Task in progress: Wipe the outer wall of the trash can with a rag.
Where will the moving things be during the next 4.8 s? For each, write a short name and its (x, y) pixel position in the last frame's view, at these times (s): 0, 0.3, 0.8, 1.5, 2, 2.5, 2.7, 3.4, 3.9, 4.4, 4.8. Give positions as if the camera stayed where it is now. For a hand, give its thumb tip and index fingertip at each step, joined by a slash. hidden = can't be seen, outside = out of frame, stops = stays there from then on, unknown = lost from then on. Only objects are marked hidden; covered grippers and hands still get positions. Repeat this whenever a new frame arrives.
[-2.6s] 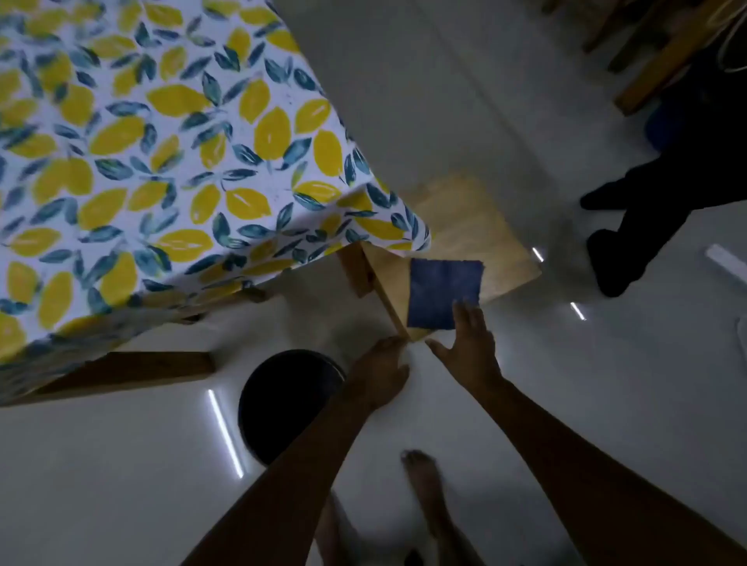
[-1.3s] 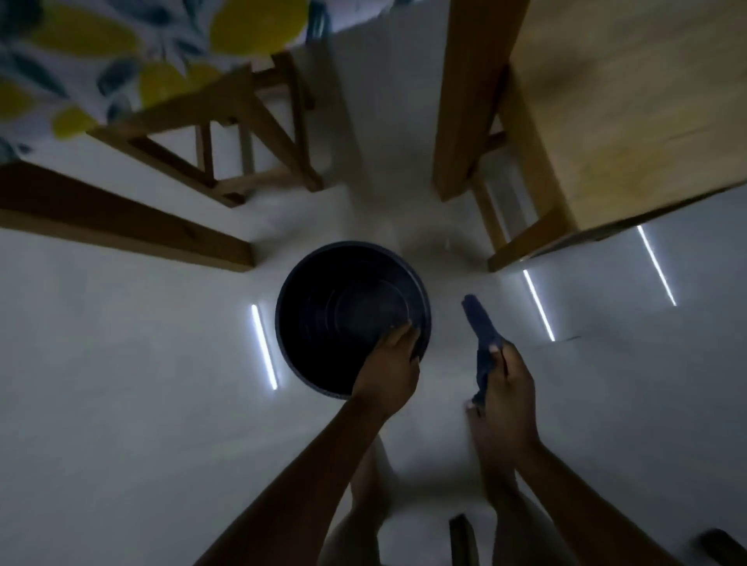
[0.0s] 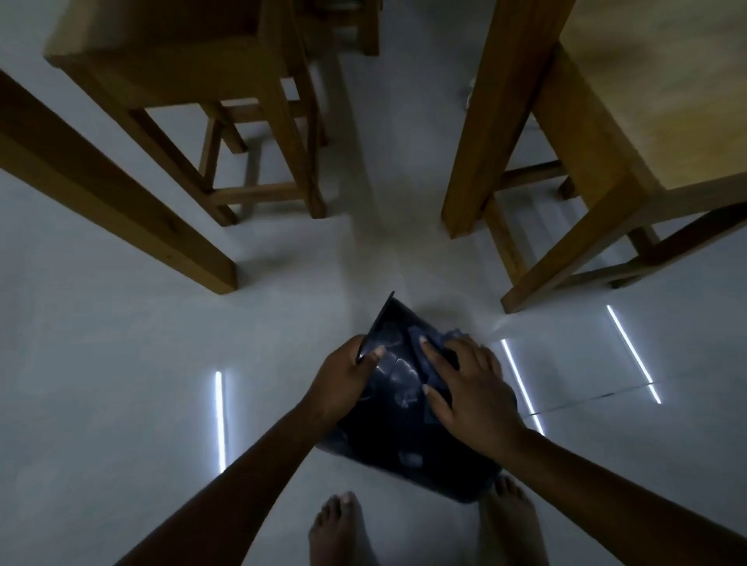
blue rag: (439, 362) (457, 378) (468, 384) (470, 385) (463, 375) (462, 367) (480, 372) (445, 345) (449, 358) (462, 395) (468, 375)
black plastic trash can: (409, 406) (416, 400) (416, 397) (421, 383) (427, 376) (422, 381) (427, 381) (430, 377) (417, 389) (414, 388) (426, 378)
left hand: (382, 344)/(385, 348) (369, 352)/(372, 355) (380, 335)/(377, 346) (378, 343)/(377, 341) (398, 316)/(399, 315) (403, 314)/(402, 308) (397, 319)/(399, 307) (387, 344)/(388, 337) (387, 326)/(396, 312) (388, 322)/(392, 307) (376, 347)/(378, 347)
right hand: (428, 384)/(428, 338) (453, 362)/(450, 332) (440, 382)/(433, 347) (440, 389)/(432, 349) (421, 380)/(411, 340) (430, 365)/(422, 327) (452, 365)/(452, 331) (443, 332)/(437, 303) (448, 345)/(445, 314) (425, 411)/(417, 367) (443, 374)/(436, 335)

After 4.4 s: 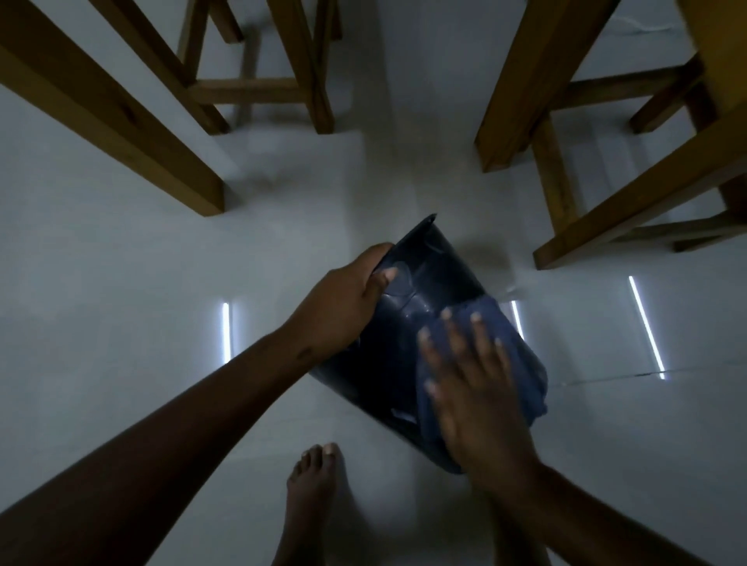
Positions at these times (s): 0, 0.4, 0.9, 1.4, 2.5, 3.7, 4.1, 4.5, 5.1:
blue rag: (481, 364) (492, 339) (461, 351) (491, 330) (468, 363) (485, 350) (489, 354) (478, 324) (465, 334)
black plastic trash can: (418, 348) (436, 337) (435, 336) (441, 326) (423, 359) (431, 340) (430, 344) (436, 343) (434, 339)
left hand: (394, 260)/(402, 242) (375, 290)/(377, 291) (399, 253)/(400, 254) (384, 282)/(391, 254) (392, 273)/(391, 274) (387, 275)/(391, 253) (391, 270)/(397, 254) (375, 285)/(371, 281) (383, 267)/(398, 240)
right hand: (428, 377)/(426, 322) (458, 333)/(455, 284) (419, 392)/(390, 341) (446, 323)/(439, 275) (424, 372)/(419, 318) (441, 350)/(442, 299) (450, 349)/(453, 299) (474, 309)/(478, 267) (427, 350)/(415, 301)

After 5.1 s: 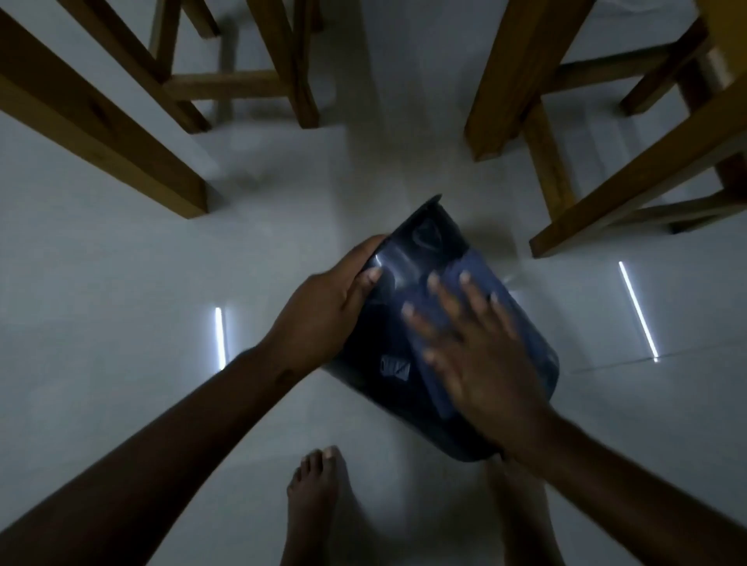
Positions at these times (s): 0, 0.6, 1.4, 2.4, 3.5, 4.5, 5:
blue rag: (467, 327) (478, 298) (478, 302) (474, 346) (471, 297) (471, 272) (505, 309)
black plastic trash can: (434, 334) (430, 334) (434, 330) (438, 341) (418, 343) (427, 329) (392, 302)
left hand: (376, 260)/(391, 231) (364, 284)/(367, 264) (366, 287)/(376, 264) (391, 267)/(391, 257) (368, 265)/(384, 244) (356, 279)/(363, 295) (385, 298)/(381, 299)
right hand: (427, 346)/(412, 295) (485, 275)/(483, 236) (482, 284)/(482, 242) (430, 364)/(424, 309) (475, 274)/(473, 237) (466, 258)/(469, 220) (523, 296)/(511, 255)

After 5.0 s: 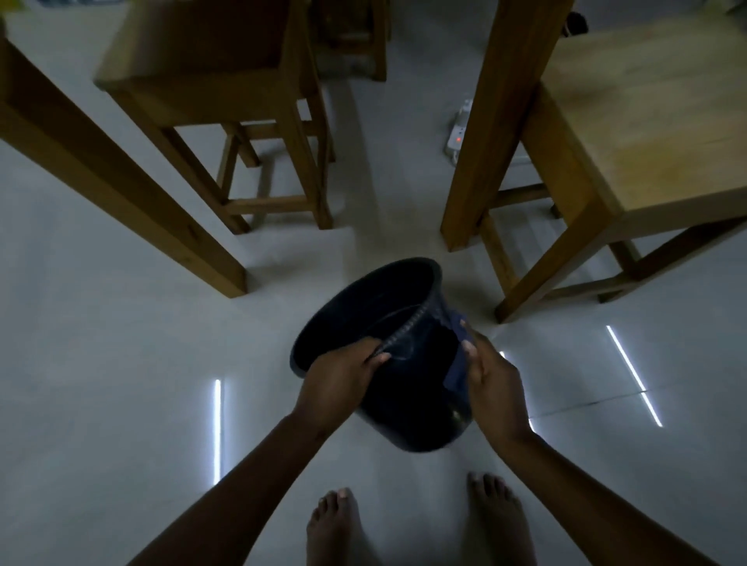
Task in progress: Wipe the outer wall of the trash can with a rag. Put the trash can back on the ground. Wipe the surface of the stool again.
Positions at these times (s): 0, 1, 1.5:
blue rag: (459, 356) (578, 314) (699, 146)
black plastic trash can: (391, 354) (400, 341) (400, 341)
left hand: (387, 350)/(384, 351) (478, 351)/(471, 325) (587, 220)/(577, 194)
right hand: (466, 347)/(461, 323) (595, 304)/(599, 261) (658, 161)/(688, 112)

